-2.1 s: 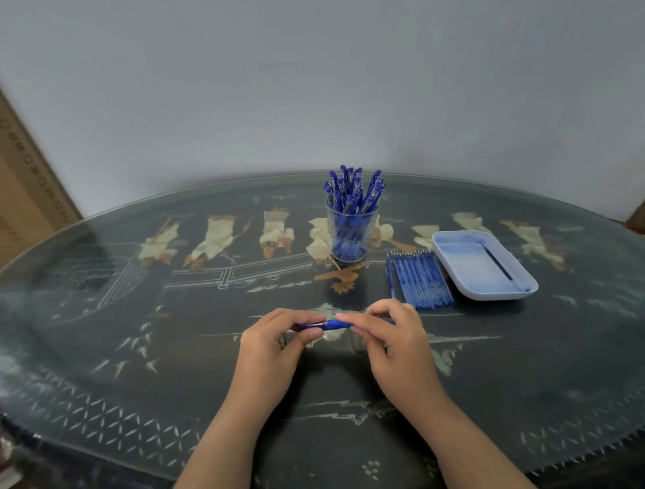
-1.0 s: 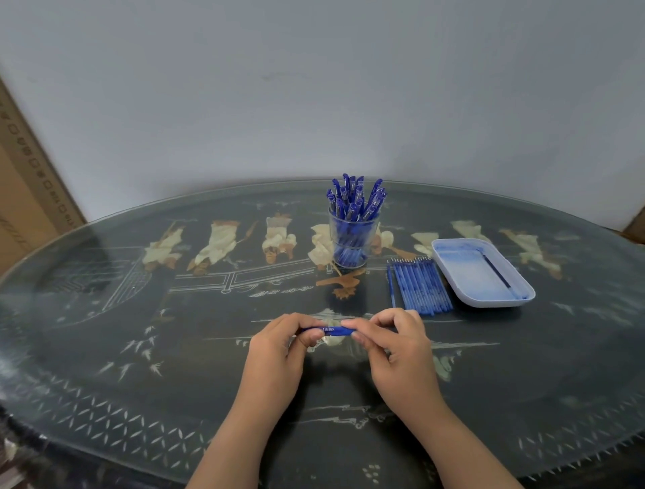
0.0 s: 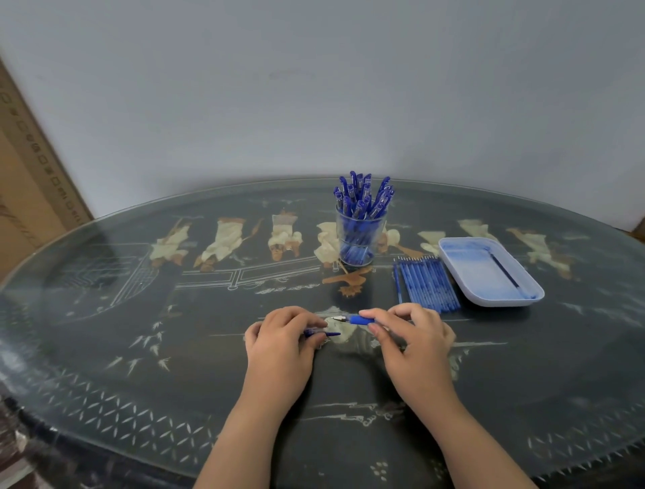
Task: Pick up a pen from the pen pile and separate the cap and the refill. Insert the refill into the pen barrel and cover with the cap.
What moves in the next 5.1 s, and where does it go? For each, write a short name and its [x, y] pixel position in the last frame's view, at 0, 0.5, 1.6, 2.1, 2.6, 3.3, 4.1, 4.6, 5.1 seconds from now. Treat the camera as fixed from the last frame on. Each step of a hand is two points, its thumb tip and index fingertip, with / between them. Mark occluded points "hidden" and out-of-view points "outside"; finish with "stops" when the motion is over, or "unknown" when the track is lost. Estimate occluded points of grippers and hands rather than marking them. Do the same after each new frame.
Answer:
clear pen barrel with blue grip: [367, 322] [357, 328] [358, 324] [359, 323] [361, 322] [368, 318] [360, 320] [359, 333] [276, 276]
metal pen tip cone: [340, 319] [328, 327] [329, 323] [327, 321] [310, 311] [293, 328] hidden hidden [293, 333]
pale blue pen refill: hidden hidden hidden hidden [331, 320] [334, 310] [378, 275] [397, 306] [403, 251]
left hand: [321, 337]/[325, 330] [334, 336]/[338, 325] [335, 326]/[332, 324] [339, 337]/[332, 310] [306, 317]/[311, 313] [297, 336]/[299, 318] [351, 357]/[351, 334] [338, 360]/[345, 343] [286, 306]/[279, 289]
right hand: [373, 328]/[362, 312] [366, 330]/[351, 314] [368, 328]/[354, 312] [368, 327]/[353, 311] [370, 326]/[356, 310] [375, 323]/[364, 310] [365, 311]/[369, 293] [404, 303]/[401, 286] [405, 227]/[410, 204]

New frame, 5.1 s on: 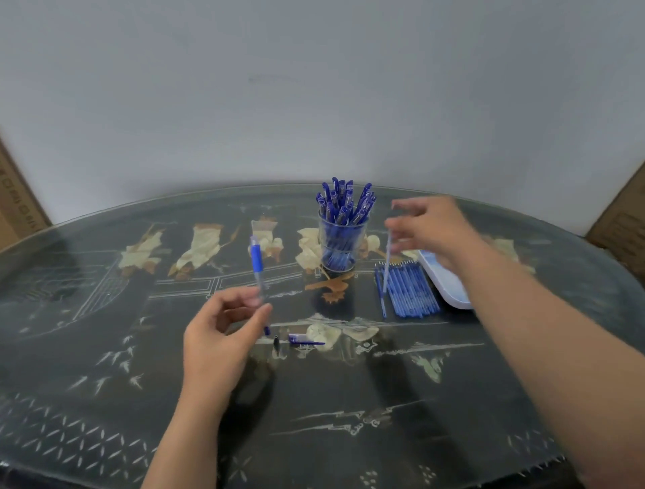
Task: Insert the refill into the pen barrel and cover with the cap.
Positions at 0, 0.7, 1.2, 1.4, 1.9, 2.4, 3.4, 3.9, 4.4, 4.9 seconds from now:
clear pen barrel with blue grip: [260, 283] [255, 285] [255, 285] [255, 285] [255, 286] [256, 287] [319, 289] [368, 315] stops
pale blue pen refill: [388, 257] [376, 292] [384, 296] stops
dark blue pen refill: [478, 273] [478, 273] [478, 273] [478, 273] [478, 273] [478, 273] [478, 272] [478, 272] [459, 268] [445, 259]
left hand: [270, 315]/[262, 297] [263, 312]/[255, 299] [263, 312]/[255, 297] [263, 311]/[255, 298] [263, 312]/[255, 297] [264, 312]/[257, 298] [320, 318]/[317, 303] [369, 348]/[367, 330] stops
right hand: [388, 233]/[391, 210] [370, 277]/[373, 258] [373, 280]/[378, 258] [373, 281]/[377, 258] [375, 281]/[376, 261] [374, 280]/[375, 259] [426, 274]/[425, 267] [481, 264]/[476, 256] [467, 279]/[462, 260] [447, 272]/[452, 254]

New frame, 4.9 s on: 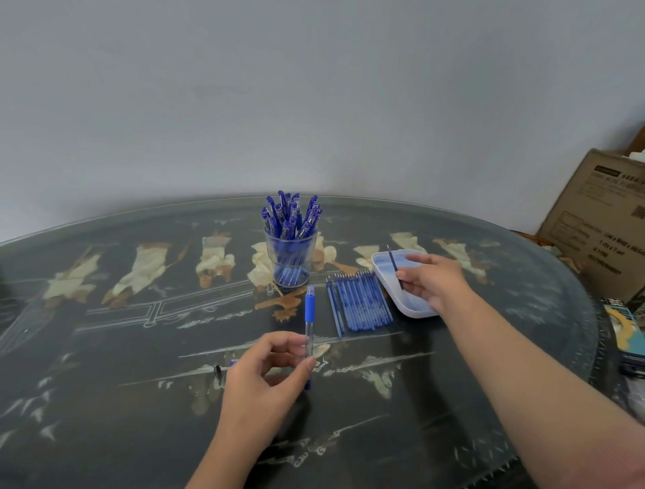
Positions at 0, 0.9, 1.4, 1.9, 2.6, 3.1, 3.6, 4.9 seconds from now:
clear pen barrel with blue grip: [309, 336] [309, 377] [308, 362] [301, 359] [204, 326] [190, 327] [209, 330] [208, 332]
metal pen tip cone: [218, 369] [218, 369] [218, 369] [218, 369] [218, 369] [216, 325] [213, 273] [209, 287]
dark blue pen refill: [395, 268] [350, 279] [358, 273] [350, 264] [201, 319] [186, 321] [206, 325] hidden
left hand: [313, 368]/[311, 350] [299, 410]/[303, 390] [295, 394]/[301, 370] [286, 386]/[295, 365] [204, 359]/[205, 343] [189, 362]/[190, 341] [199, 365]/[204, 347] [199, 365]/[204, 350]
right hand: [399, 281]/[404, 263] [347, 283]/[360, 256] [357, 275]/[373, 242] [346, 275]/[363, 241] [267, 345]/[260, 330] [211, 360]/[213, 355] [215, 278]/[203, 276] [188, 293]/[211, 293]

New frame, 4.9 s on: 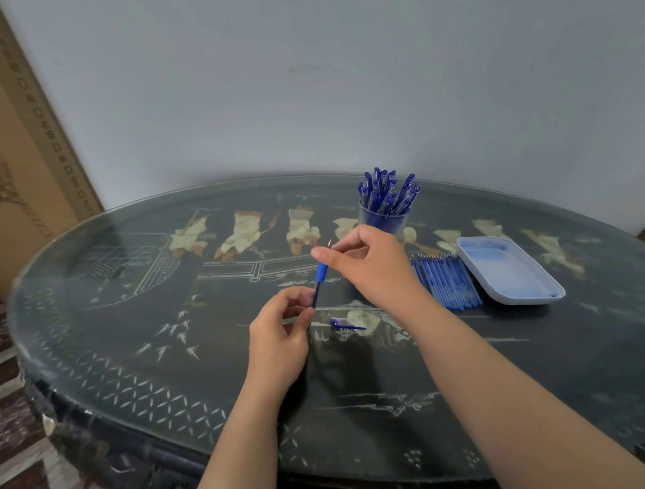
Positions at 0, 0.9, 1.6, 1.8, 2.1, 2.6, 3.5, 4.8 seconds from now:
clear pen barrel with blue grip: [317, 288] [315, 288] [313, 284] [313, 285] [315, 284] [315, 287] [311, 292] [418, 158]
blue pen cap: [346, 325] [346, 325] [348, 274] [354, 223] [329, 217] [318, 243] [309, 251] [433, 119]
left hand: [307, 316]/[317, 302] [305, 316]/[316, 302] [305, 314]/[314, 295] [304, 312]/[317, 293] [303, 312]/[316, 292] [305, 317]/[317, 298] [305, 322]/[314, 303] [290, 287]/[294, 275]
right hand: [314, 250]/[328, 253] [318, 248]/[320, 251] [350, 287]/[344, 275] [354, 233]/[347, 205] [328, 225]/[329, 211] [318, 244]/[324, 242] [310, 252]/[318, 249] [431, 136]/[443, 105]

